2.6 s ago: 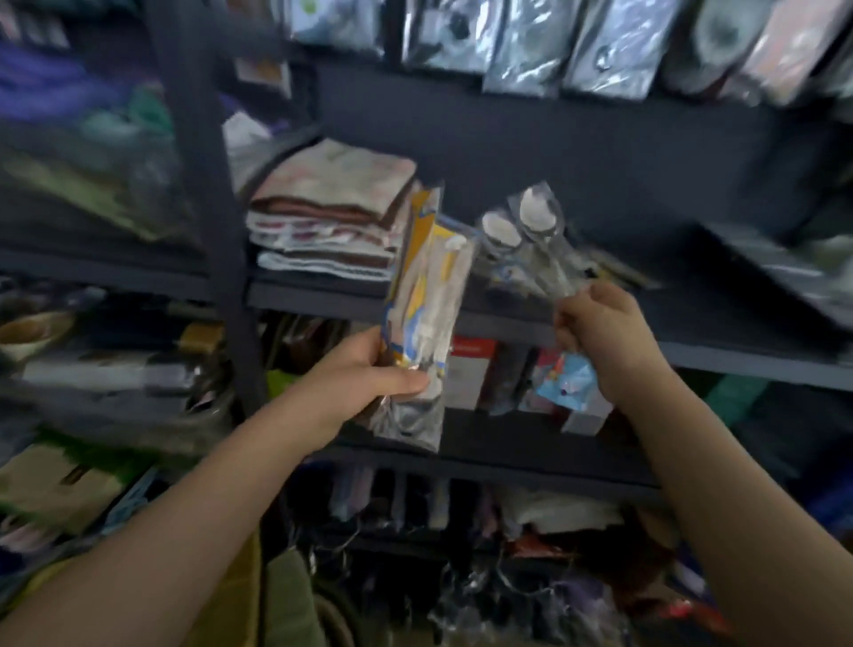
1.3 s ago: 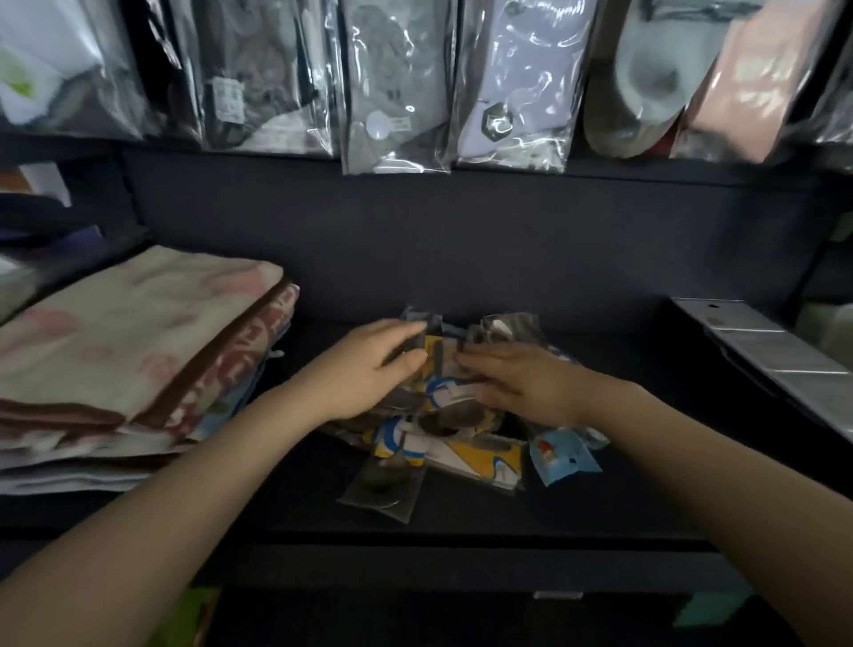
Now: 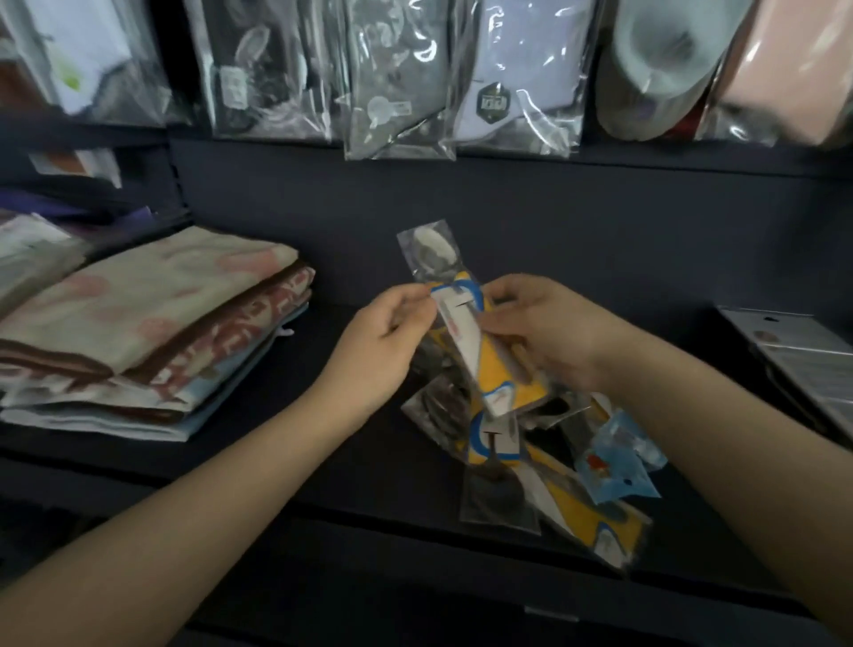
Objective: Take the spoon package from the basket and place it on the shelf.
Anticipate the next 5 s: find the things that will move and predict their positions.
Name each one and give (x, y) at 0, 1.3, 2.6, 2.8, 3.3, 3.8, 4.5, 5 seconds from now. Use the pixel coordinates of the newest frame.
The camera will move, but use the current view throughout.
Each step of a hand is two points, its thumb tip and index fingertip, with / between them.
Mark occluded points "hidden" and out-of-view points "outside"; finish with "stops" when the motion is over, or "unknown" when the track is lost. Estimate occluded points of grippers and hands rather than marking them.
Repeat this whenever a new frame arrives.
small yellow spoon package: (473, 327) (338, 333) (308, 338) stops
small yellow spoon package: hidden hidden hidden hidden (446, 368) (402, 391) (491, 363) (469, 363)
left hand: (431, 301)/(441, 287) (354, 370)/(358, 337) (358, 391)/(361, 344) (361, 390)/(354, 341) (418, 343)/(418, 319) (413, 370)/(413, 364) (509, 349)/(495, 314) (384, 383)/(366, 324)
right hand: (474, 316)/(467, 314) (419, 378)/(418, 381) (413, 378)/(396, 370) (410, 412)/(403, 396) (446, 272)/(444, 271) (511, 334)/(538, 321) (567, 321)/(577, 314) (483, 207)/(460, 215)

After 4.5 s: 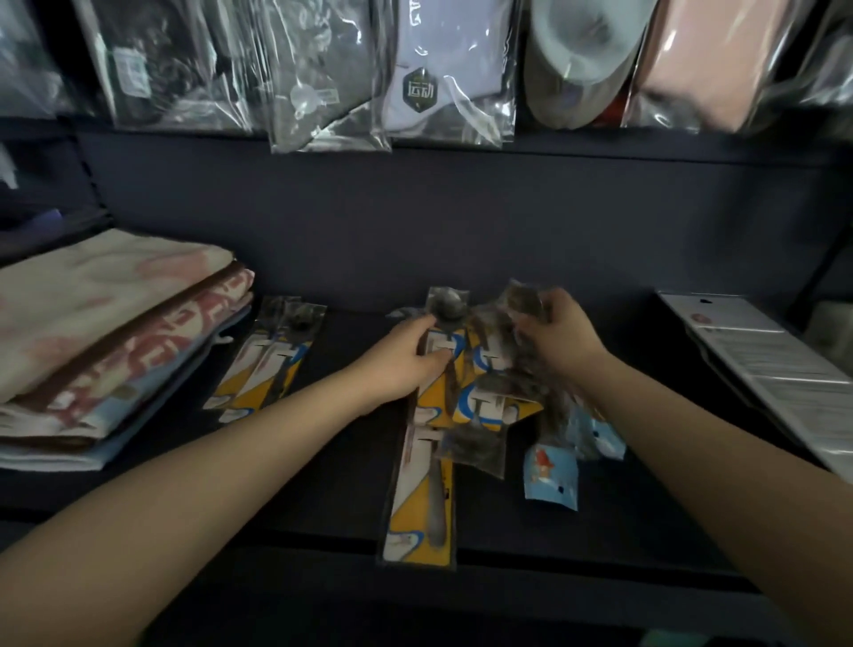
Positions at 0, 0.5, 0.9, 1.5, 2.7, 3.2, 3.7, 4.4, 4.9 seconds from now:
small yellow spoon package: (273, 365) (288, 338) (270, 365) (242, 353) (281, 347) (290, 360) (284, 350) stops
small yellow spoon package: (440, 360) (416, 363) hidden hidden hidden hidden hidden (423, 370) (403, 317)
clear spoon package with blue tab: hidden (462, 300) (319, 337) (247, 410) (212, 402) (206, 411) (214, 407) (144, 465) (144, 465)
left hand: (454, 346)/(441, 310) (326, 389)/(307, 328) (279, 428)/(277, 363) (219, 299)/(256, 309) (233, 400)/(264, 337) (253, 399)/(254, 345) (269, 385)/(272, 350) (397, 350)/(400, 339) (401, 345)/(389, 335)
right hand: (513, 314)/(524, 306) (413, 201)/(391, 209) (331, 274)/(327, 271) (311, 305)/(300, 296) (270, 372)/(279, 344) (332, 303)/(333, 294) (342, 300)/(343, 296) (405, 328)/(412, 300) (414, 245)/(421, 256)

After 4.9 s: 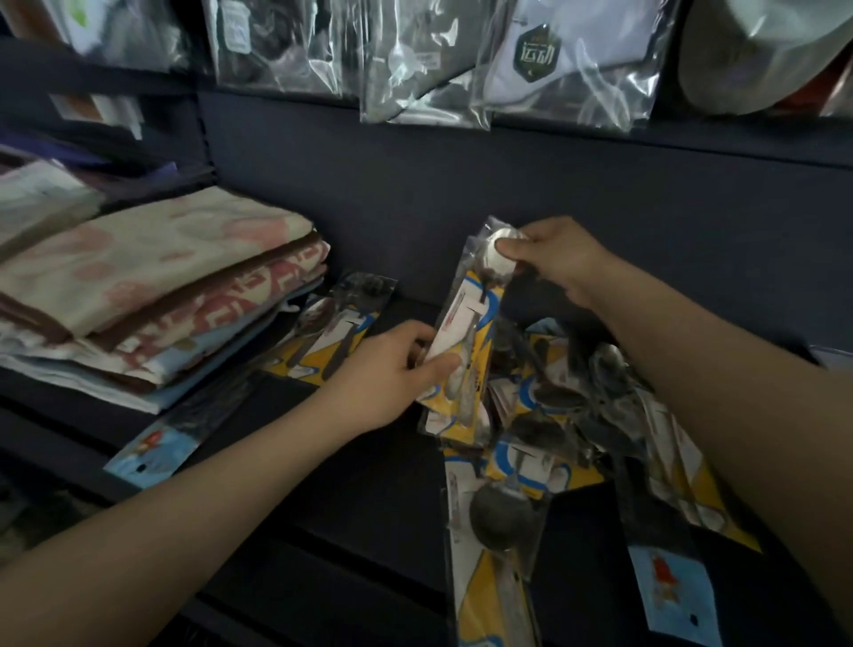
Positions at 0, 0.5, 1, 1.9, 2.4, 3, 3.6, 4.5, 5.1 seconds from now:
small yellow spoon package: (469, 387) (400, 372) (332, 357) (363, 340) (361, 346) (343, 346) (342, 341) (347, 328) (347, 328)
small yellow spoon package: (467, 320) (394, 308) (400, 270) (412, 361) (413, 367) (397, 363) (364, 352) (374, 331) (374, 331)
large yellow spoon package: (490, 574) (490, 574) (490, 574) (490, 574) (490, 574) (490, 574) (490, 574) (490, 574) (506, 546)
right hand: (495, 241)/(500, 255) (447, 225)/(439, 228) (432, 199)/(428, 197) (431, 293)/(429, 298) (429, 290)/(436, 289) (404, 275)/(402, 276) (313, 400)/(353, 323) (409, 355)/(406, 339) (502, 409)/(511, 397)

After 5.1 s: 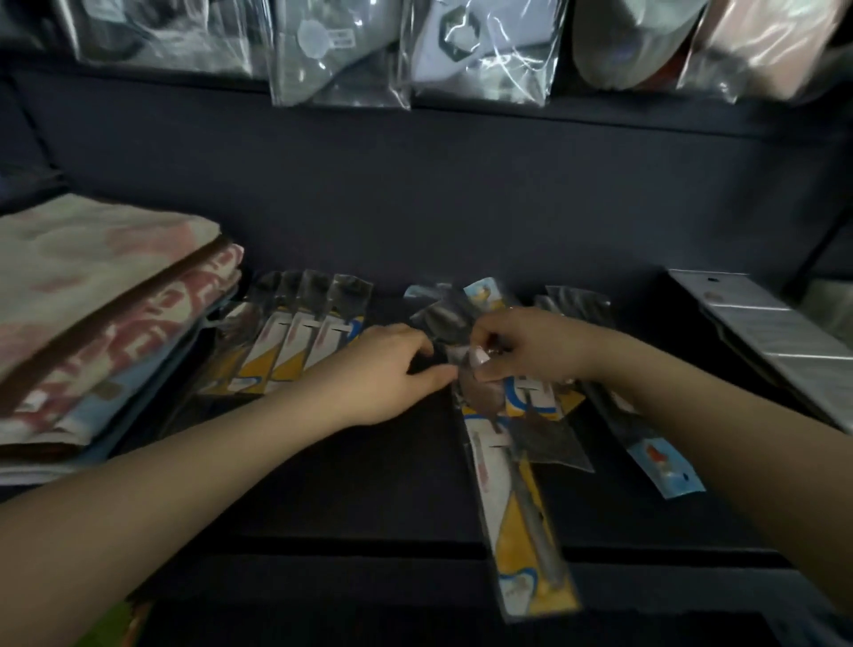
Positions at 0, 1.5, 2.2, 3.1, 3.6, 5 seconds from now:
yellow spoon package: hidden (446, 231) (407, 387) (396, 351) (400, 348) (398, 317)
large yellow spoon package: (509, 487) (502, 384) (502, 384) (502, 384) (510, 378) (464, 376)
left hand: (459, 365)/(439, 346) (367, 406)/(372, 340) (422, 447)/(421, 352) (385, 406)/(400, 352) (410, 378)/(407, 331) (405, 369)/(409, 329)
right hand: (469, 373)/(476, 360) (466, 141)/(475, 143) (459, 313)/(457, 295) (409, 294)/(409, 295) (474, 334)/(467, 307) (473, 295)/(467, 291)

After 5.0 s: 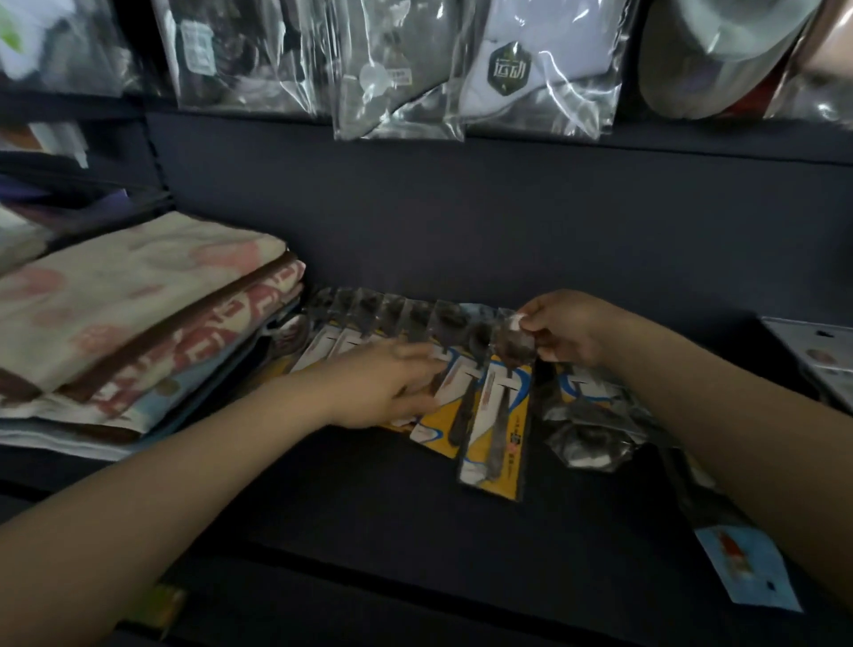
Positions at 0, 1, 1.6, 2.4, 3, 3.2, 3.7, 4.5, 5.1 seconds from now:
large yellow spoon package: (500, 411) (480, 388) (501, 384) hidden hidden hidden hidden hidden hidden
large yellow spoon package: hidden hidden hidden (587, 386) (479, 431) (494, 439) (541, 470) (513, 509) (513, 509)
clear spoon package with blue tab: hidden hidden hidden hidden hidden hidden hidden (529, 384) (293, 387)
clear spoon package with blue tab: (706, 500) (706, 500) (706, 500) (706, 500) (706, 500) (696, 479) (740, 489) (683, 453) (385, 462)
left hand: (439, 396)/(450, 355) (460, 446)/(483, 378) (489, 446)/(495, 364) (572, 375)/(605, 375) (486, 415)/(475, 395) (505, 420)/(486, 396) (575, 432)/(557, 346) (539, 389)/(540, 405) (289, 388)/(311, 382)
right hand: (522, 325)/(515, 320) (537, 304)/(529, 307) (595, 440)/(574, 409) (641, 367)/(613, 372) (679, 442)/(602, 436) (657, 438)/(602, 423) (684, 386)/(676, 386) (621, 407)/(625, 376) (402, 368)/(406, 378)

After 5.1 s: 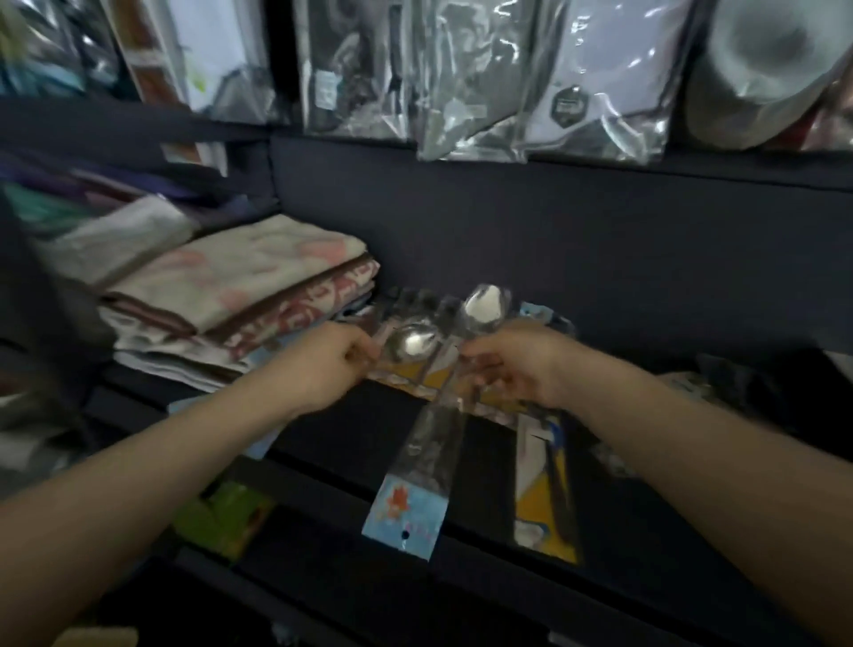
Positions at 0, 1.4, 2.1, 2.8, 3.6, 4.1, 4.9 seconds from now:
clear spoon package with blue tab: (367, 360) (338, 366) (349, 353) stops
clear spoon package with blue tab: (440, 420) (447, 411) (365, 387) (380, 355) stops
clear spoon package with blue tab: (549, 320) (549, 320) (585, 309) (627, 296) (470, 394) (419, 417) (439, 414)
left hand: (365, 358)/(382, 357) (305, 419)/(329, 404) (335, 430)/(371, 387) (508, 360)/(512, 350) (458, 382)/(457, 398) (390, 407)/(399, 386) (363, 431)/(390, 375)
right hand: (459, 352)/(462, 359) (431, 311)/(425, 320) (466, 296)/(462, 303) (632, 323)/(623, 327) (458, 353)/(446, 352) (448, 323)/(441, 331) (452, 329)/(454, 341)

